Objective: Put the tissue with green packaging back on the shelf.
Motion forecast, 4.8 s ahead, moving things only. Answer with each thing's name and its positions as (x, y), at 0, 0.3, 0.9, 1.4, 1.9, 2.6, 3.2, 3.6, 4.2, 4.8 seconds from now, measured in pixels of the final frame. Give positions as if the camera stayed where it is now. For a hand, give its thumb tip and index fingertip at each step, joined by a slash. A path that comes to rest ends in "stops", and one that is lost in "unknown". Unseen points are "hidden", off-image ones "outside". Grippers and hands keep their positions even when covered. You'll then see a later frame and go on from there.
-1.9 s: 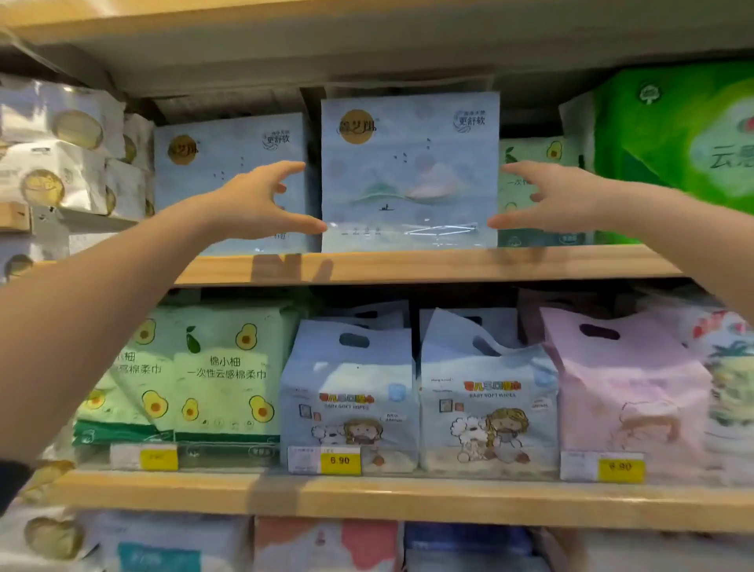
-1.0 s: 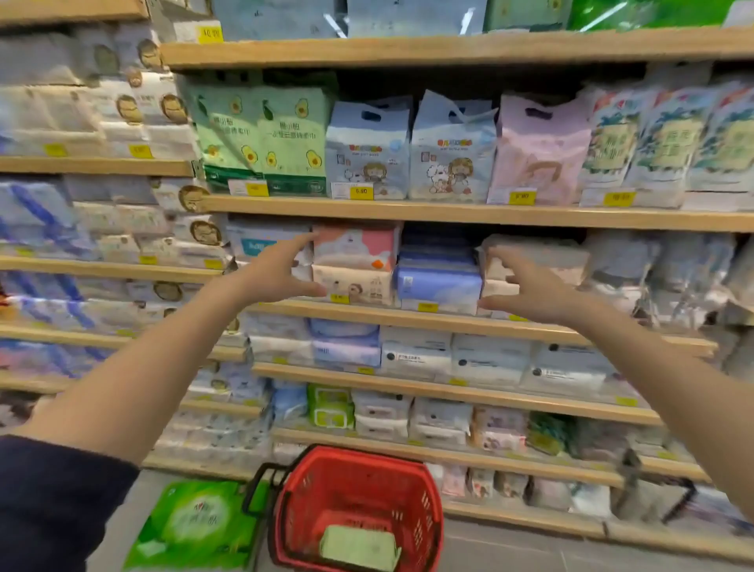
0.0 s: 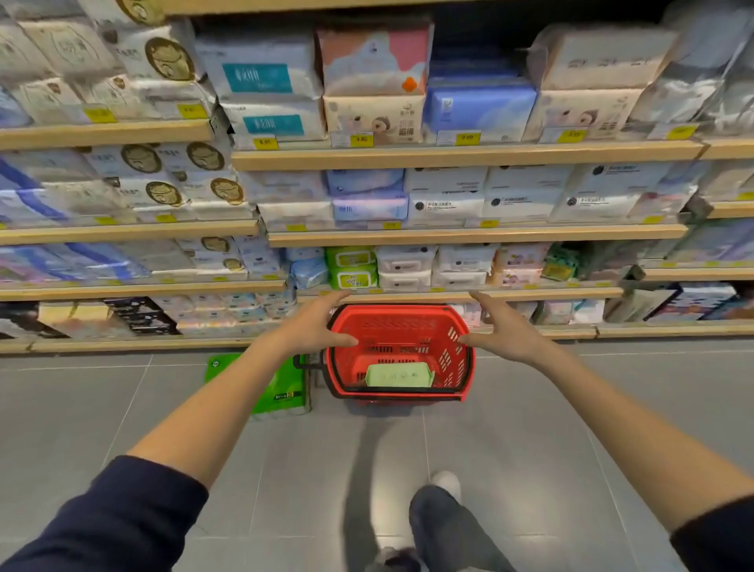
light green avocado-print tissue pack: (398, 376) (398, 376) (398, 376) (398, 376) (395, 375) (396, 336) (421, 311) (444, 267) outside hidden
left hand: (360, 341)/(352, 288) (371, 334)/(364, 293) (381, 354)/(369, 333) (388, 377)/(383, 364) (385, 377)/(383, 358) (383, 357)/(371, 338) (415, 347)/(397, 307) (430, 311)/(413, 256) (515, 88)/outside unknown
right hand: (458, 339)/(469, 289) (446, 337)/(450, 303) (430, 350)/(420, 326) (416, 387)/(394, 370) (418, 392)/(391, 374) (411, 351)/(403, 325) (440, 334)/(440, 310) (457, 297)/(470, 268) (607, 31)/outside unknown

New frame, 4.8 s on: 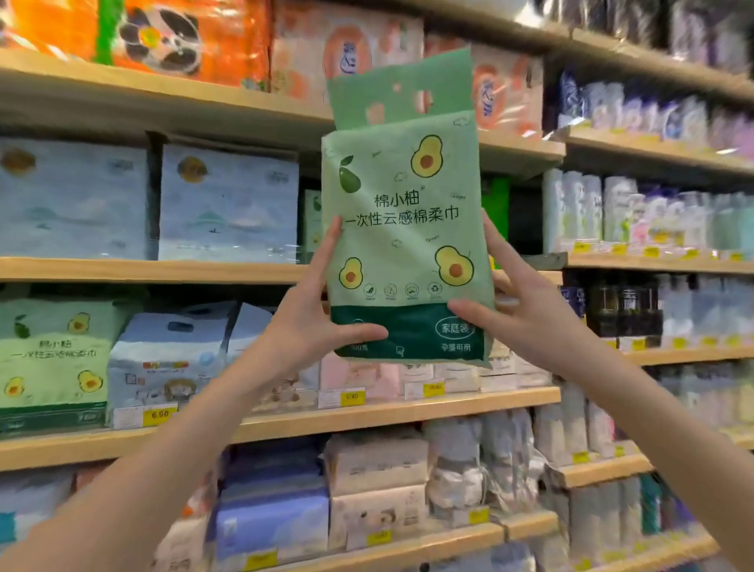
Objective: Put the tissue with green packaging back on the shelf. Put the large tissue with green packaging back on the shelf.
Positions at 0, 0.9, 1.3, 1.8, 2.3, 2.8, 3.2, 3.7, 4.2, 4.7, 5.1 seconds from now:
light green avocado-print tissue pack: (405, 218) (375, 148) (364, 165) (349, 188) (341, 214) (337, 215) (338, 214) (338, 214) hidden hidden hidden
left hand: (399, 333)/(344, 206) (360, 218)/(335, 137) (345, 223)/(336, 155) (329, 239)/(323, 175) (323, 249)/(319, 191) (320, 251)/(315, 195) (323, 230)/(312, 202) (267, 267)/(257, 246) outside unknown
right hand: (452, 301)/(475, 205) (392, 206)/(418, 145) (377, 214)/(401, 160) (365, 232)/(383, 178) (357, 246)/(357, 210) (357, 250)/(357, 219) (360, 236)/(370, 210) (316, 284)/(314, 261) (190, 571)/(179, 512) unknown

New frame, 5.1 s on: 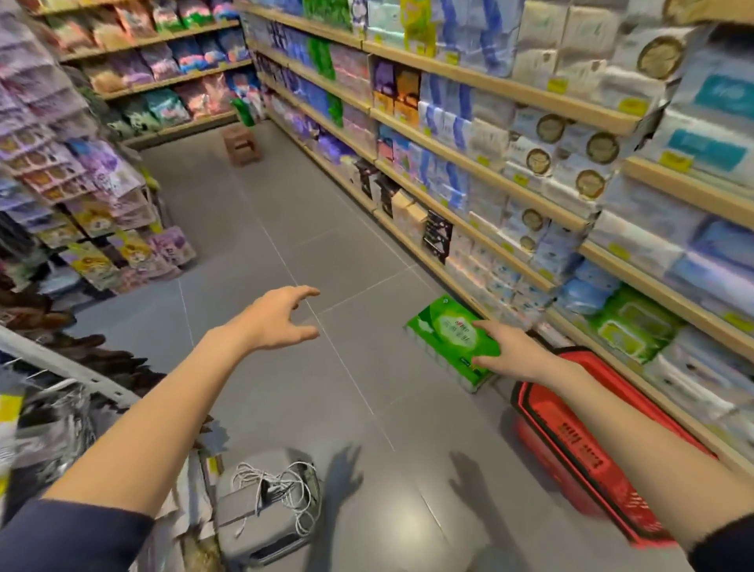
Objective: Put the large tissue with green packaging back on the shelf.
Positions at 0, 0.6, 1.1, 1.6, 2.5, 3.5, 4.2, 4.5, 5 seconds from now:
large bright green tissue multipack: (455, 337) (455, 337) (455, 337) (455, 337) (455, 337) (456, 318) (473, 217) (493, 145) outside
left hand: (318, 330)/(319, 288) (346, 270)/(350, 248) (393, 236)/(402, 224) (411, 268)/(423, 262) (428, 325)/(437, 309) (428, 305)/(443, 285) (436, 207)/(457, 174) (449, 144)/(471, 95) (497, 30)/outside
right hand: (470, 360)/(472, 320) (445, 285)/(456, 266) (468, 281)/(489, 278) (468, 307)/(483, 305) (468, 361)/(492, 356) (464, 341)/(491, 330) (476, 244)/(519, 224) (491, 174)/(551, 149) (552, 50)/outside

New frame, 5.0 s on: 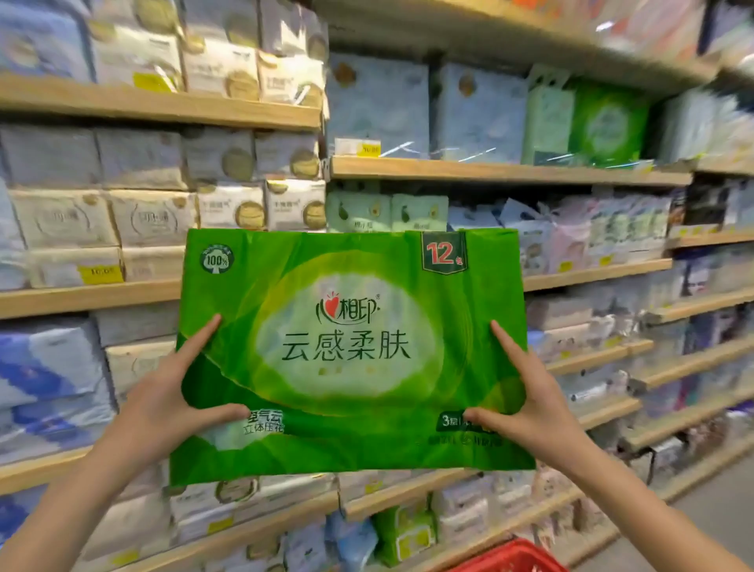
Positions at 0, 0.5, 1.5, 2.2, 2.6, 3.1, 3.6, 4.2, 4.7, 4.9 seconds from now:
large bright green tissue multipack: (351, 351) (675, 210) outside outside outside (708, 105) (668, 101) (644, 124) stops
left hand: (249, 420)/(221, 309) (558, 273)/(557, 156) outside outside (725, 175)/outside (677, 138)/(703, 86) (643, 131)/(666, 87) (622, 151)/(656, 110) (639, 139)/(634, 105) (655, 111)/(635, 100)
right hand: (471, 417)/(496, 318) outside outside outside outside (740, 147)/outside (690, 139)/(732, 103) (671, 159)/(702, 121) (678, 138)/(702, 112) (692, 124)/(715, 89)

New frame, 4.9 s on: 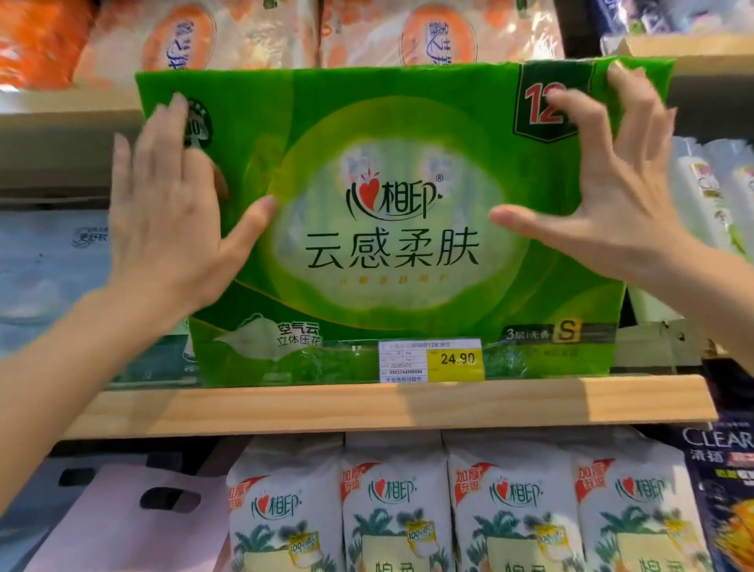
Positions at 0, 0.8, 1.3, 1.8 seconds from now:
large bright green tissue multipack: (401, 236) (400, 240) (404, 258) (405, 261)
left hand: (276, 195)/(214, 181) (330, 150)/(273, 73) (335, 201)/(307, 133) (313, 214)/(297, 159)
right hand: (491, 204)/(547, 87) (471, 151)/(536, 72) (457, 191)/(489, 118) (461, 199)/(488, 145)

